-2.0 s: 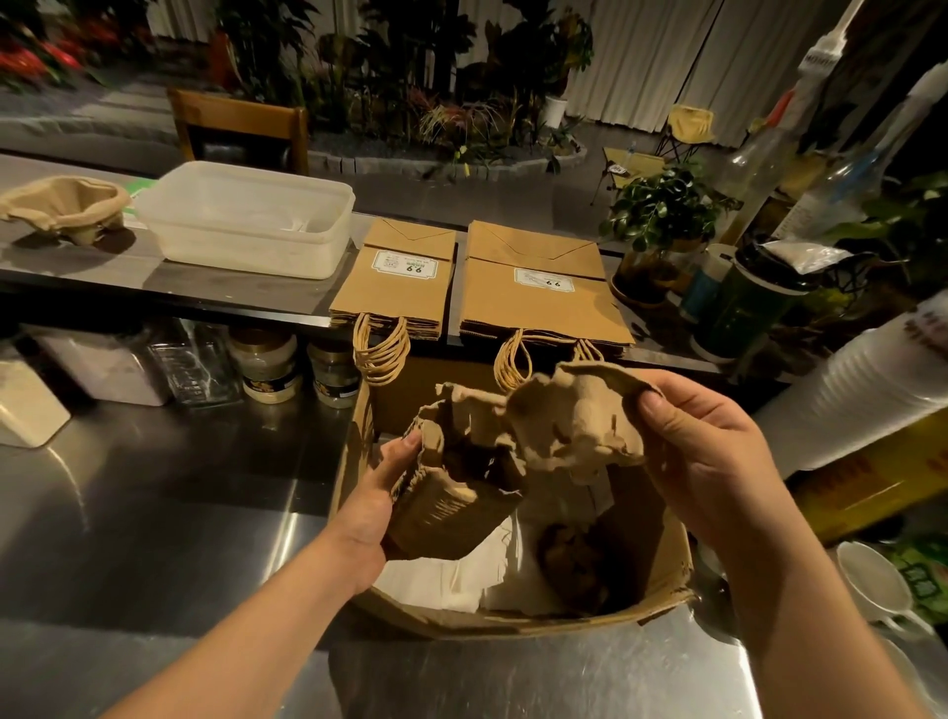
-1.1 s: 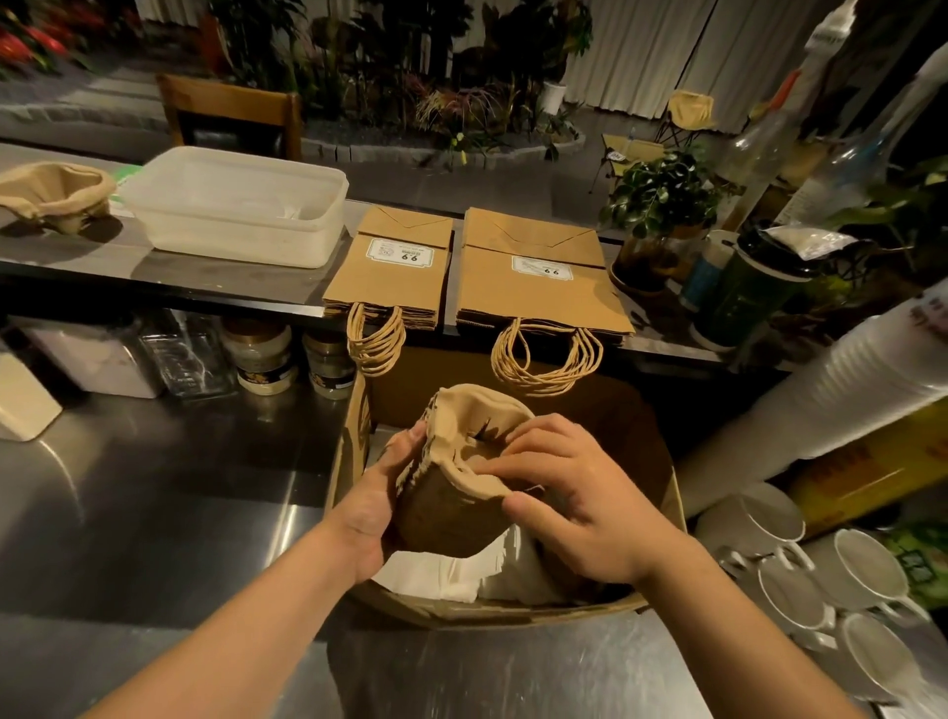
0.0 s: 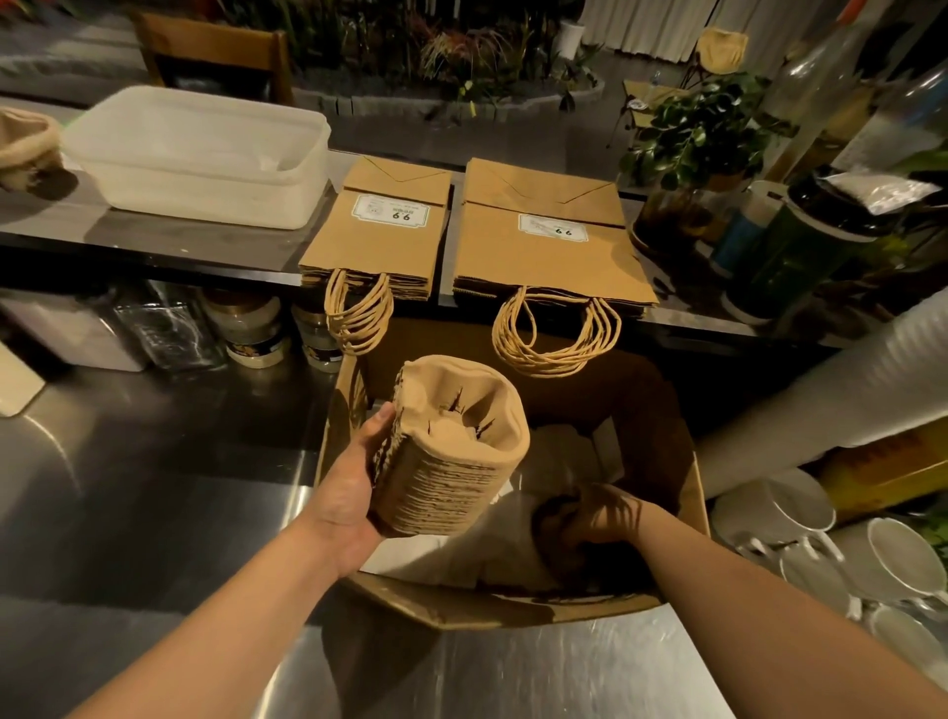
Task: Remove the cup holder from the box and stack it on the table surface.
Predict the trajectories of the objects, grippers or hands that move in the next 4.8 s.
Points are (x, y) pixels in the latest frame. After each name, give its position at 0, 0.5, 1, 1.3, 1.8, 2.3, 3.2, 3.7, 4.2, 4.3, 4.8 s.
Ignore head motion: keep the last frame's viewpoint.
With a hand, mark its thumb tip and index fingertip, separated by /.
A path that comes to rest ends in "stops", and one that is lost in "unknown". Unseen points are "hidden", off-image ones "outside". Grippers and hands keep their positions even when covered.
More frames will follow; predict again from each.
stack of brown pulp cup holders: (447, 449) (446, 451) (451, 450) (451, 453) (444, 469) (455, 521) (418, 367) (196, 242) (3, 62) (0, 50) (50, 98)
single brown pulp cup holder: (570, 537) (557, 532) (566, 512) (581, 491) (672, 457) (550, 500) (418, 365) hidden hidden hidden hidden
left hand: (384, 411)/(424, 408) (388, 409)/(424, 413) (397, 413)/(433, 417) (400, 414)/(432, 415) (402, 421)/(443, 436) (431, 486)/(464, 486) (374, 329)/(392, 362) outside outside outside outside
right hand: (564, 540)/(573, 506) (551, 544)/(565, 491) (542, 507)/(560, 489) (586, 469)/(579, 477) (642, 468)/(653, 479) (570, 480)/(543, 449) (372, 364)/(386, 333) outside outside outside outside

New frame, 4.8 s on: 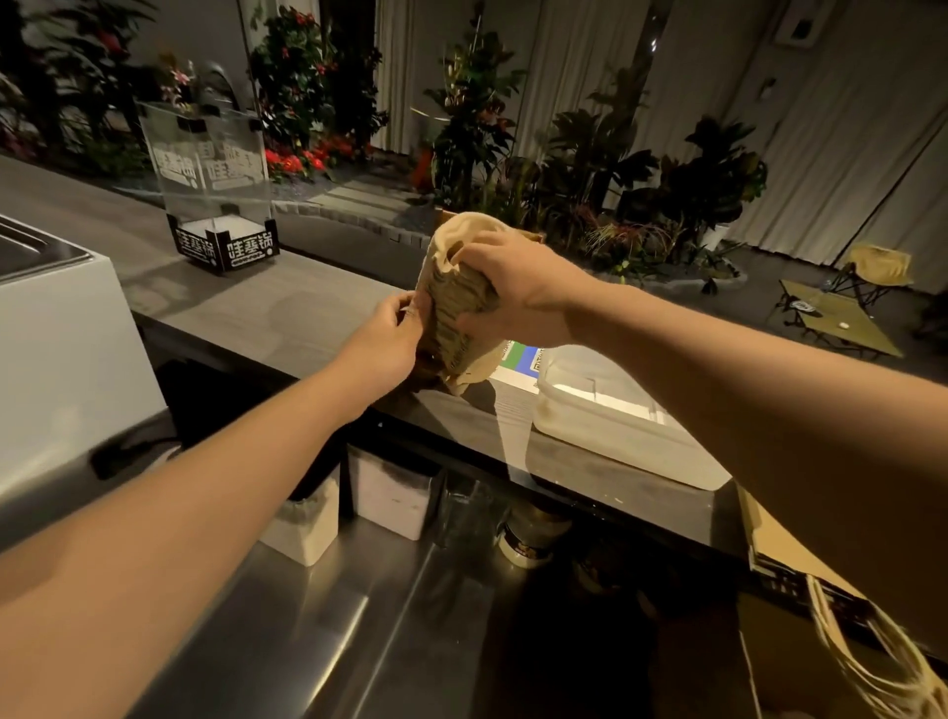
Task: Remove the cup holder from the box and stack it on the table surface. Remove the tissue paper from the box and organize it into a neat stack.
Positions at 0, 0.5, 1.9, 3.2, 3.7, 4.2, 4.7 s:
stack of brown pulp cup holders: (459, 304) (448, 319) (426, 310) stops
left hand: (419, 293)/(418, 296) (407, 269)/(439, 283) (514, 480)/(542, 462) unknown
right hand: (457, 313)/(449, 266) (418, 304)/(421, 279) (753, 558)/(720, 546) unknown

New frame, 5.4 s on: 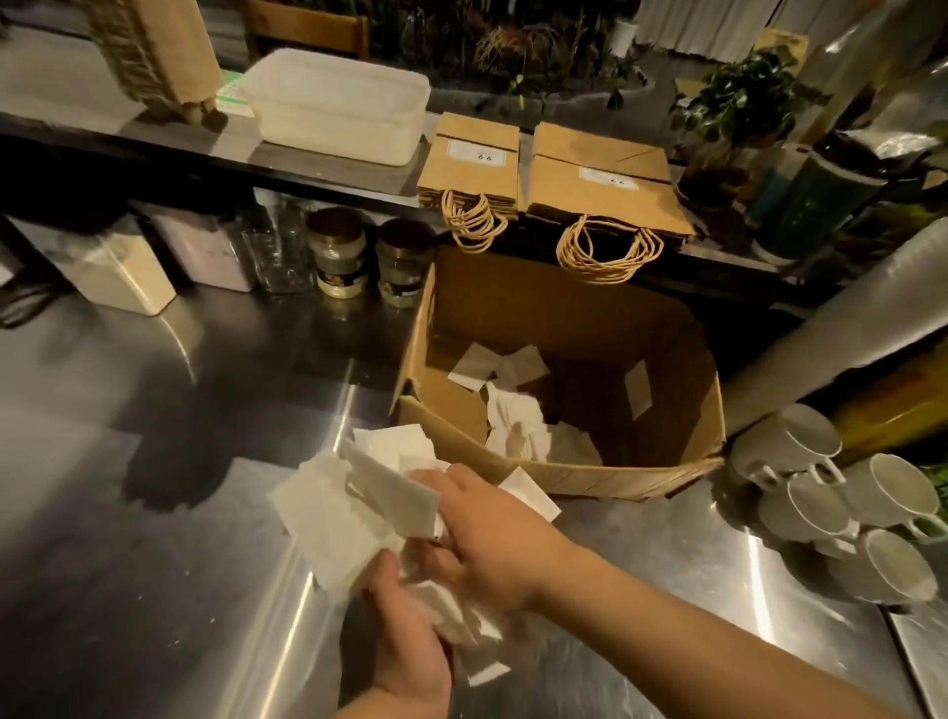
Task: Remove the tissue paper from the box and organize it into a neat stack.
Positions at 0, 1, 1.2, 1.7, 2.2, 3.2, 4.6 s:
large bunch of white tissues: (400, 534) (483, 591) stops
smaller bunch of white tissues: (526, 422) (526, 422) (526, 422) (526, 422) (541, 439) (541, 440) (625, 455)
left hand: (389, 523)/(406, 517) (479, 493)/(446, 519) (519, 424)/(490, 468) (527, 403)/(497, 378) (524, 426)/(501, 410) (513, 456)/(534, 413) (617, 483)/(614, 442)
right hand: (407, 544)/(399, 478) (535, 487)/(534, 494) (560, 417)/(553, 422) (580, 415)/(590, 392) (614, 382)/(620, 367) (529, 433)/(535, 423) (622, 470)/(601, 451)

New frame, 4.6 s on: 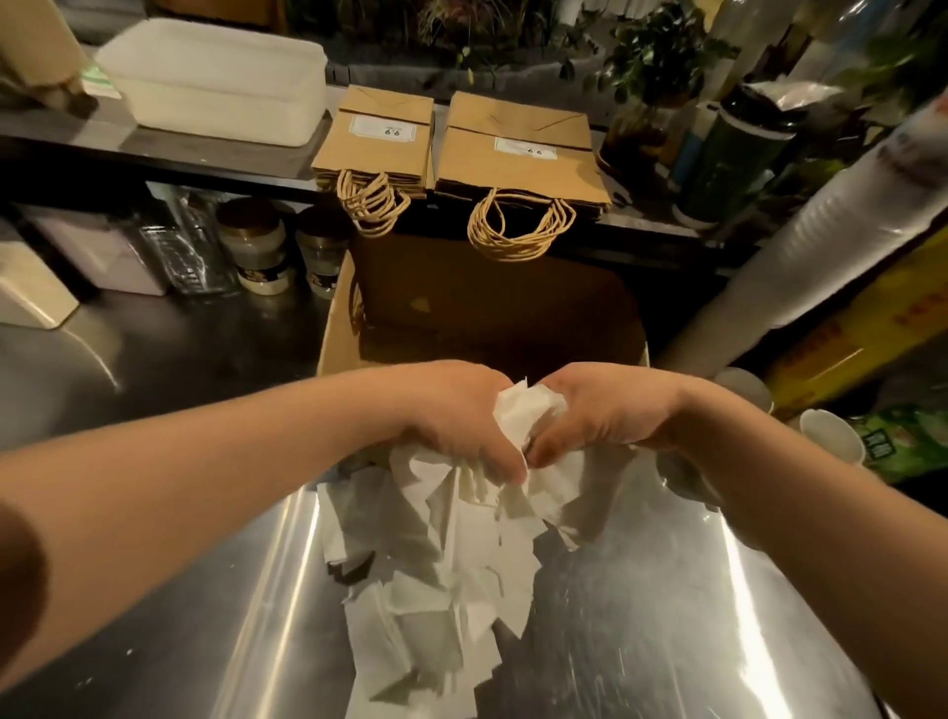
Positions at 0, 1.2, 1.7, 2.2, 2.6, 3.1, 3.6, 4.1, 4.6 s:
large bunch of white tissues: (430, 586) (429, 591) (427, 573) (430, 609) stops
smaller bunch of white tissues: (518, 445) (472, 563) hidden hidden hidden hidden hidden hidden hidden
small stack of folded white tissues: hidden hidden hidden hidden hidden (485, 540) (498, 545) (507, 542) (500, 555)
left hand: (521, 473)/(523, 428) (440, 697)/(485, 594) (378, 658)/(425, 602) (446, 519)/(459, 508) (452, 525)/(467, 516) (446, 542)/(456, 531) (450, 540)/(455, 529) (453, 546)/(457, 539) (445, 570)/(448, 529)
right hand: (527, 457)/(512, 439) (487, 627)/(516, 534) (555, 596)/(553, 549) (521, 560)/(521, 517) (470, 575)/(493, 517) (489, 555)/(489, 522) (476, 564)/(499, 524) (500, 532)/(505, 520) (517, 541)/(504, 530)

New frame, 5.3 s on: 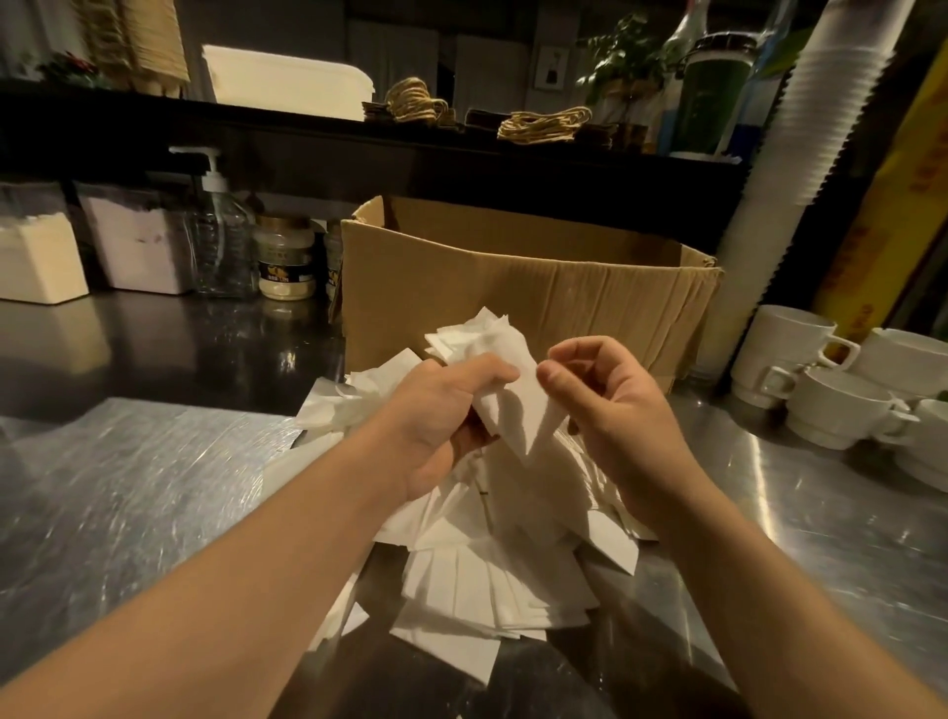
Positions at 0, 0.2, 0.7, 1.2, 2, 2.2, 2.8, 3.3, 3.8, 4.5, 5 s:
small stack of folded white tissues: (504, 378) (494, 390) (510, 419) (520, 406) (507, 452) (507, 455) (505, 456) (497, 450) (502, 457) (481, 420) (537, 434)
left hand: (517, 373)/(522, 374) (513, 360)/(535, 377) (484, 347)/(544, 371) (488, 337)/(552, 372) (550, 436)/(576, 425) (549, 449)/(568, 426) (534, 415)/(568, 428) (527, 427)/(565, 420) (534, 450)/(566, 443) (481, 358)/(528, 384) (490, 326)/(535, 384)
right hand: (545, 361)/(548, 358) (513, 396)/(518, 378) (507, 404)/(511, 387) (565, 365)/(550, 355) (535, 377)/(522, 377) (531, 387)/(515, 378) (535, 384)/(521, 369) (526, 391)/(525, 392) (532, 392)/(513, 382) (487, 477)/(474, 429) (552, 397)/(544, 406)

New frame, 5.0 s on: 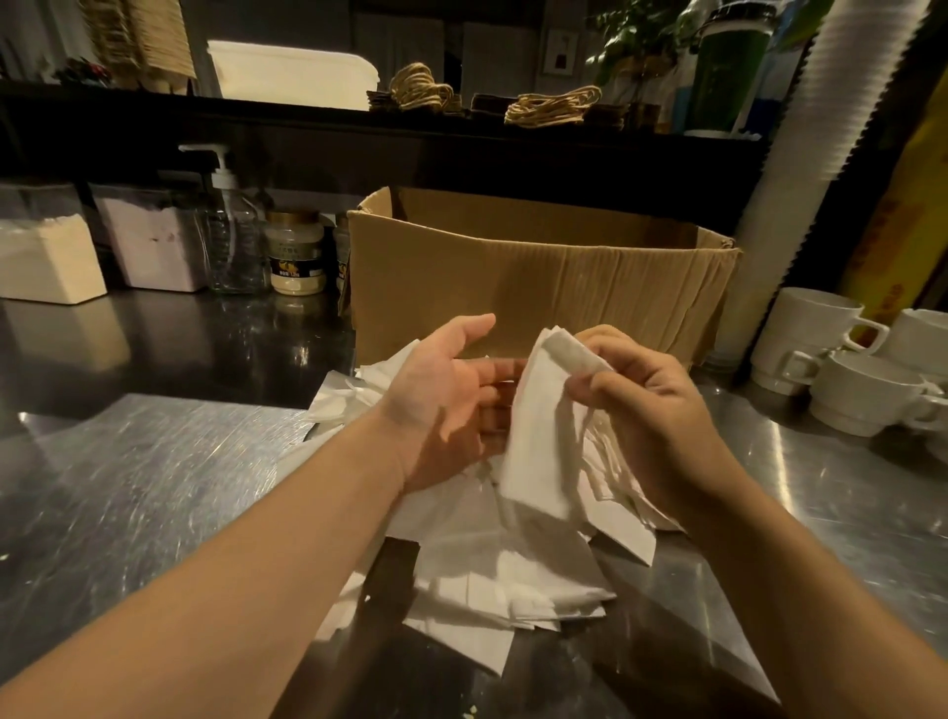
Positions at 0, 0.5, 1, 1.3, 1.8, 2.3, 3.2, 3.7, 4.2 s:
small stack of folded white tissues: (548, 422) (511, 438) (474, 390) (451, 368) (391, 377) (396, 382) (368, 356) (386, 368) (403, 347)
single folded white tissue: hidden hidden hidden hidden hidden hidden (493, 474) (481, 498) (430, 412)
left hand: (499, 314)/(546, 372) (545, 428)/(581, 422) (495, 338)/(525, 360) (469, 316)/(498, 338) (407, 326)/(438, 349) (411, 326)/(446, 350) (370, 304)/(416, 312) (399, 324)/(438, 338) (430, 333)/(484, 353)
right hand: (563, 384)/(555, 394) (547, 371)/(520, 349) (554, 364)/(550, 340) (492, 422)/(493, 421) (313, 641)/(284, 574) (296, 609)/(296, 600) (480, 442)/(484, 437) (492, 463)/(473, 439) (481, 371)/(471, 352)

